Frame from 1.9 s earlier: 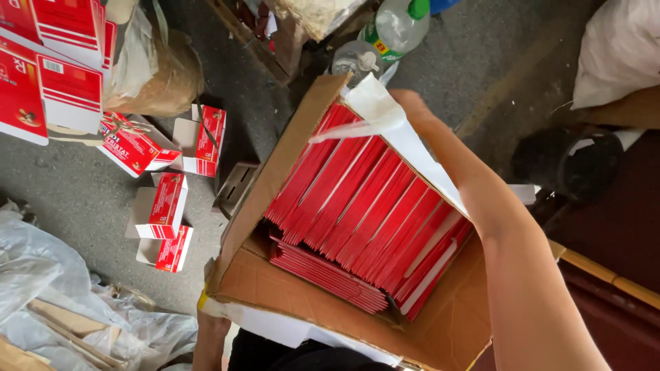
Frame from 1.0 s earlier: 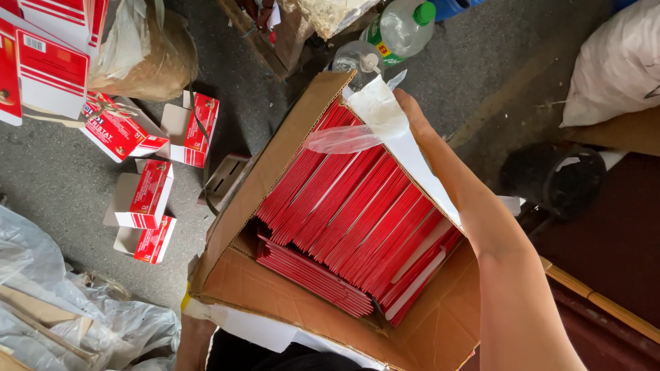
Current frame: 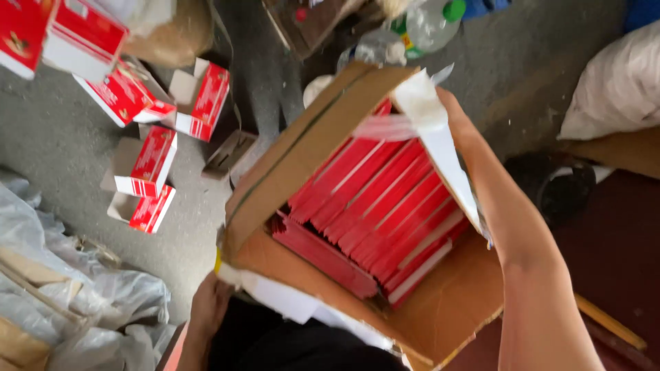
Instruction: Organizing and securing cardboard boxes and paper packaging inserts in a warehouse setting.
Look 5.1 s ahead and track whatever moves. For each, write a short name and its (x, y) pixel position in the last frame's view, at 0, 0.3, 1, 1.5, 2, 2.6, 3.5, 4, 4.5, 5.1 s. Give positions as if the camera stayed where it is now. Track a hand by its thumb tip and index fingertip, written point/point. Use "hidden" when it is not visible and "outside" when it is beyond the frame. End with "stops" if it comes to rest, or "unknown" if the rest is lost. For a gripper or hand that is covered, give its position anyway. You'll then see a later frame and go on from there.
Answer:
green plastic twine loop: (284, 153) (238, 210) (231, 220) (257, 198) (240, 217) (245, 240) (260, 232) (243, 229) (238, 229) (236, 231)
left hand: (224, 283)/(234, 278) (219, 270)/(218, 287) (224, 253)/(226, 264) (294, 242)/(291, 231) (256, 268)/(244, 258) (257, 265)/(264, 256) (265, 258)/(271, 264) (273, 255)/(277, 247) (271, 257)/(273, 256) (269, 254)/(275, 245)
right hand: (416, 101)/(408, 96) (489, 100)/(490, 84) (233, 285)/(233, 280) (218, 255)/(228, 251) (248, 236)/(253, 237) (269, 260)/(255, 243) (271, 246)/(270, 253) (270, 280)/(269, 275) (256, 267)/(263, 258) (264, 244)/(258, 247)

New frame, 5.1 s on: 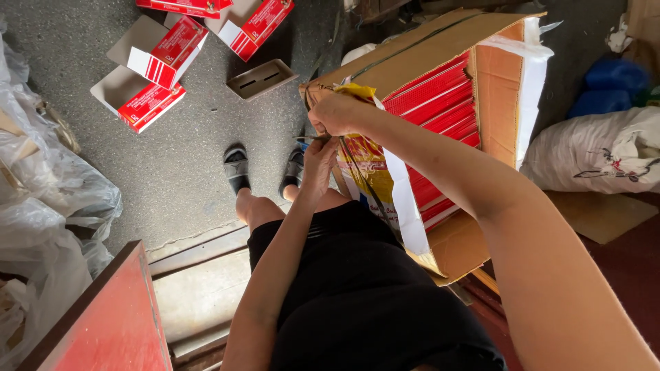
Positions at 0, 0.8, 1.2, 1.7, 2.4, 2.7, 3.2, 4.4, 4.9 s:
green plastic twine loop: (310, 105) (310, 102) (311, 103) (311, 102) (311, 102) (312, 103) (318, 104) (335, 97) (343, 90)
left hand: (335, 137)/(337, 135) (336, 136)/(339, 136) (335, 137)/(337, 138) (328, 134)/(332, 138) (336, 140)/(334, 141) (333, 137)/(334, 141) (317, 122)/(325, 137) (320, 117)/(314, 120) (330, 107)/(334, 97)
right hand: (332, 126)/(323, 129) (336, 128)/(323, 125) (333, 141)/(324, 129) (331, 134)/(312, 130) (325, 130)/(321, 124) (326, 119)/(329, 121) (344, 133)/(342, 129) (336, 106)/(334, 114) (332, 130)/(337, 127)

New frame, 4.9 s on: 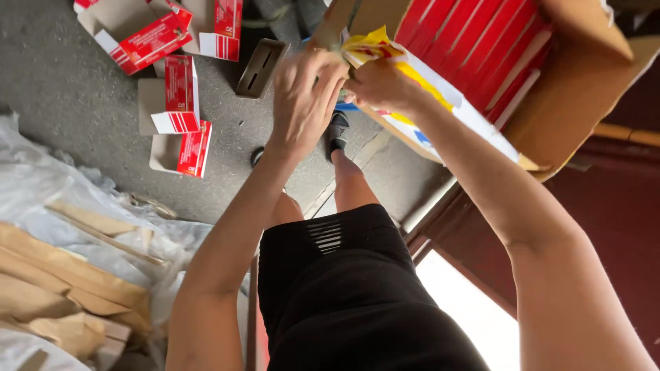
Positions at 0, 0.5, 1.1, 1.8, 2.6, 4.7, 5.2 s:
green plastic twine loop: (342, 57) (339, 50) (317, 53) (321, 53) (324, 52) (348, 19) (348, 19)
left hand: (341, 90)/(339, 78) (350, 93)/(359, 77) (343, 84)/(347, 85) (338, 95)/(344, 88) (340, 76)/(341, 76) (211, 97)/(215, 102) (209, 91)/(212, 98)
right hand: (353, 98)/(357, 90) (360, 102)/(357, 92) (353, 91)/(338, 77) (347, 105)/(346, 103) (357, 114)/(338, 94) unknown

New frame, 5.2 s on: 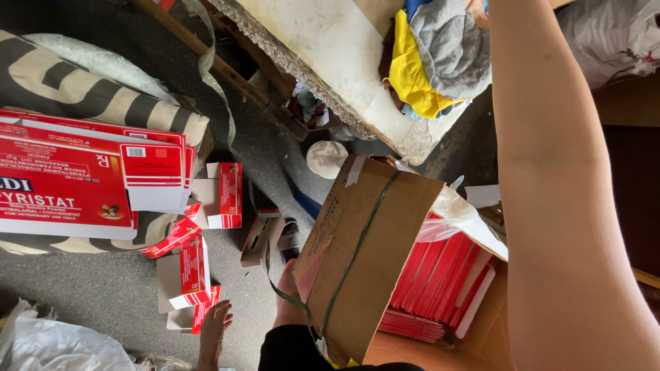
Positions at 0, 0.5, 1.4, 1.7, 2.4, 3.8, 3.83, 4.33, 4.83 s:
green plastic twine loop: (342, 283) (342, 283) (342, 283) (318, 308) (322, 306) (321, 263) stops
long green plastic twine strand: (230, 124) (230, 124) (230, 124) (300, 303) (351, 352) (358, 367) outside outside (356, 215)
small metal knife: hidden hidden outside outside outside (368, 370) outside (492, 339) hidden
left hand: (226, 304)/(228, 300) (243, 264)/(245, 253) (360, 348)/(343, 329) (351, 349)/(341, 334) (349, 364)/(338, 361) outside outside outside (352, 246)/(348, 239)

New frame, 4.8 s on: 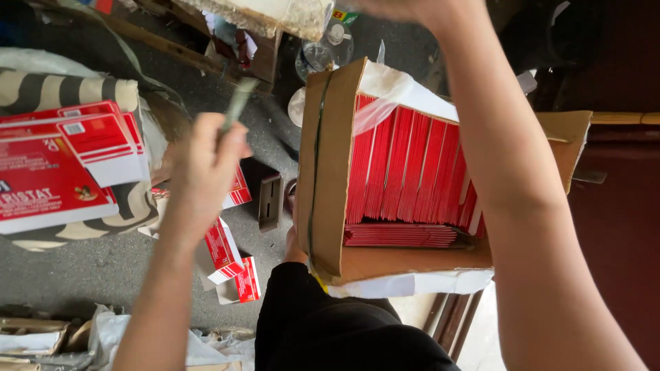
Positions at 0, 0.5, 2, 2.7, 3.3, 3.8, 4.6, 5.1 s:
open cardboard box of flat red cartons: (412, 180) (417, 191) (436, 173) (422, 181) (390, 193) (405, 174) (435, 165) (435, 162)
long green plastic twine strand: (237, 103) (313, 82) (343, 63) (376, 69) (429, 93) (481, 93) (463, 101) (570, 37)
left hand: (242, 135)/(245, 134) (318, 96)/(311, 77) (338, 95)/(337, 72) (339, 71)/(344, 66) (312, 69)/(311, 58) (391, 139)/(390, 102) (500, 89)/(493, 86) (566, 27)/outside
right hand: (375, 3)/outside (408, 77)/(403, 50) (349, 63)/(349, 57) (404, 85)/(398, 80) (516, 131)/(503, 125) (510, 121)/(504, 119) (486, 128)/(483, 127) (643, 70)/(641, 57)

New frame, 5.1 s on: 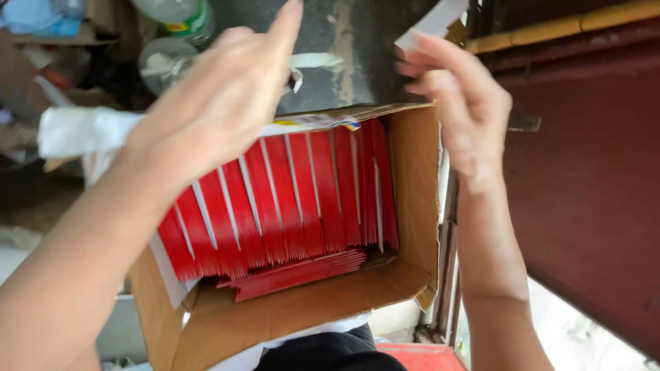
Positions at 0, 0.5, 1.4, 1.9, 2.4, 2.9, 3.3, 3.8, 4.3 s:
open cardboard box of flat red cartons: (289, 216) (289, 216) (278, 208) (288, 228) stops
long green plastic twine strand: (315, 62) (266, 36) (378, 100) (454, 184) (446, 251) (367, 327) (311, 334) (271, 340) (194, 325)
left hand: (277, 69)/(279, 5) (64, 144)/(75, 118) (102, 168)/(89, 130) (67, 227)/(64, 204) outside (65, 321)/(45, 290) (134, 318)/(140, 315) (160, 338)/(177, 329) (197, 334)/(181, 323)
right hand: (443, 67)/(433, 49) outside (551, 107)/(536, 93) (504, 194)/(491, 197) (509, 278)/(495, 277) (353, 329)/(345, 331) (278, 355)/(274, 366) outside (220, 318)/(214, 315)

